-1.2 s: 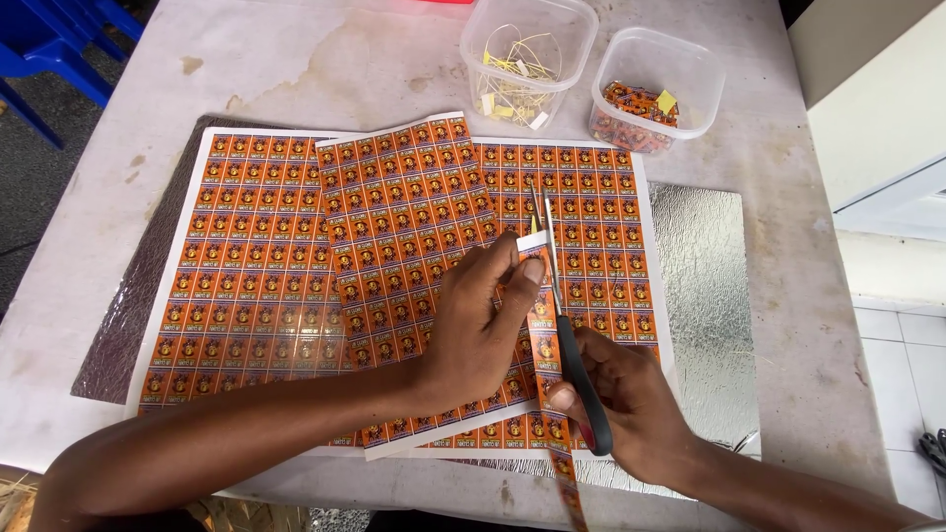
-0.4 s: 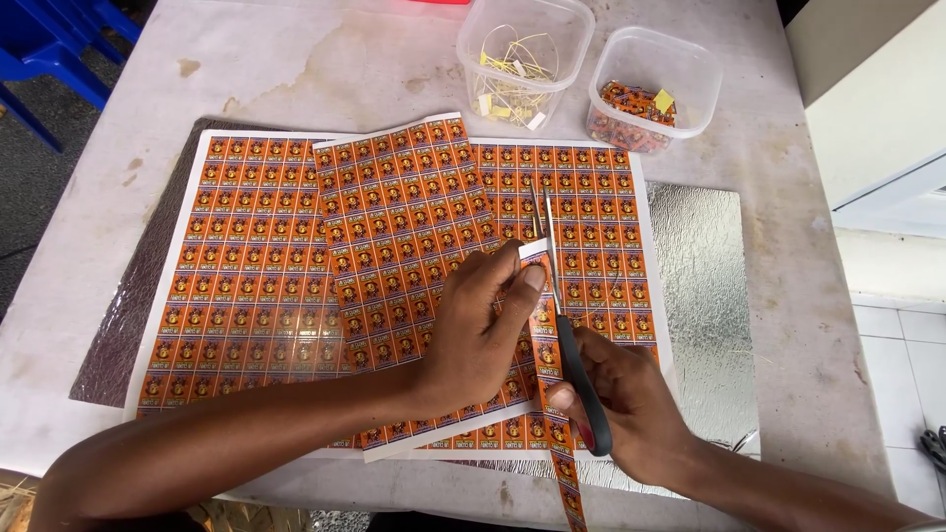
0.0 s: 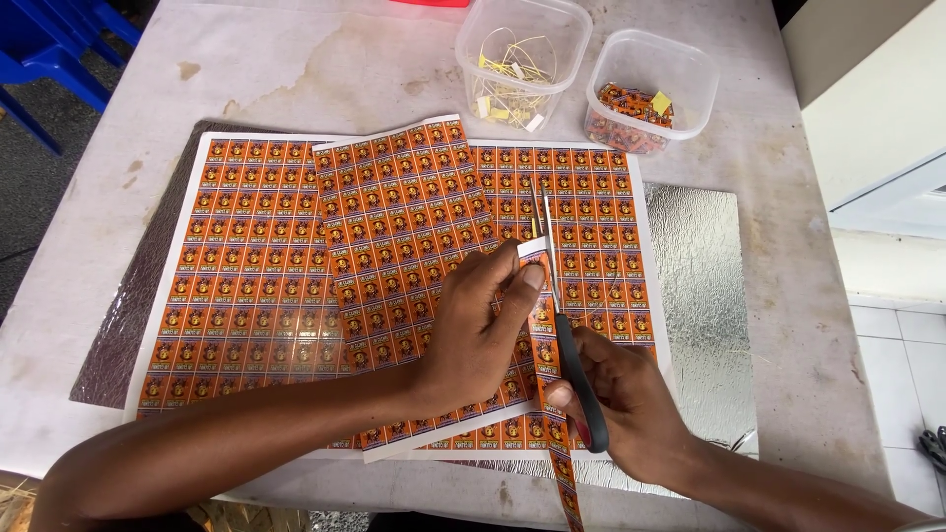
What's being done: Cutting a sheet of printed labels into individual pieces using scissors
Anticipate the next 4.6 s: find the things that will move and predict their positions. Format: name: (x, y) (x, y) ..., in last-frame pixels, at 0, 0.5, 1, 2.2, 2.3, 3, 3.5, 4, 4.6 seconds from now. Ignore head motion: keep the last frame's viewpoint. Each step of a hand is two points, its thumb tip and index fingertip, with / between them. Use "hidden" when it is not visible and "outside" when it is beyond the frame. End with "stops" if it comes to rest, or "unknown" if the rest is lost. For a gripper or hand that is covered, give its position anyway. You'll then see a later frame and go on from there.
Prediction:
black-handled scissors: (562, 318) (569, 310) (594, 283) (571, 299) (572, 300) (569, 298) stops
strip of orange labels with yellow backing: (547, 377) (551, 373) (508, 366) (386, 378) (387, 378) (387, 380) (391, 376) stops
left hand: (535, 273)/(517, 307) (545, 271)/(522, 307) (551, 243)/(535, 258) (530, 240)/(523, 262) stops
right hand: (545, 387)/(572, 391) (555, 380)/(554, 375) (597, 358)/(596, 346) (578, 374)/(564, 355) (578, 374)/(562, 355) (576, 371)/(566, 359) (579, 371)/(570, 358) (578, 370)/(576, 360) (574, 368)/(582, 360)

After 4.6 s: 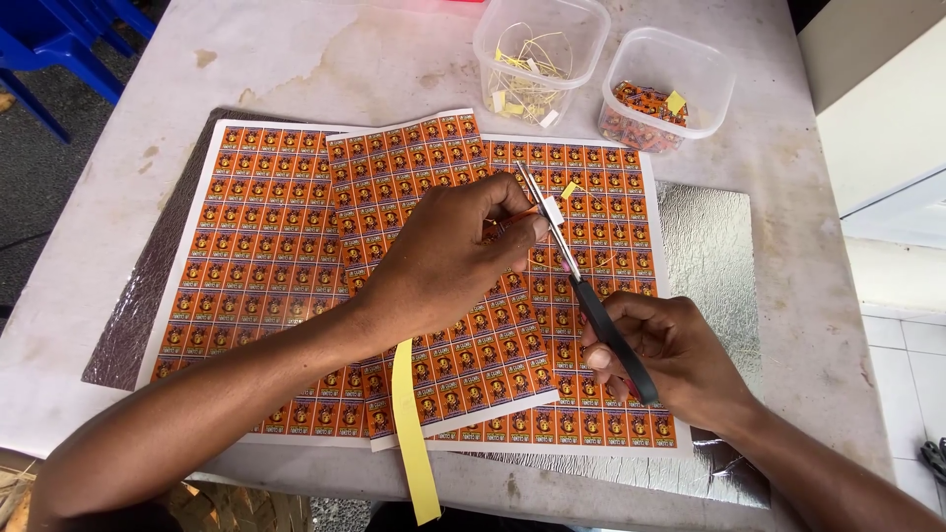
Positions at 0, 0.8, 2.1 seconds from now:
black-handled scissors: (581, 284) (630, 236) (682, 213)
strip of orange labels with yellow backing: (404, 356) (411, 337) (605, 254)
left hand: (542, 225)/(531, 249) (522, 186)/(522, 207) (452, 101)/(464, 113)
right hand: (583, 359)/(591, 352) (621, 311)/(622, 308) (639, 297)/(649, 270)

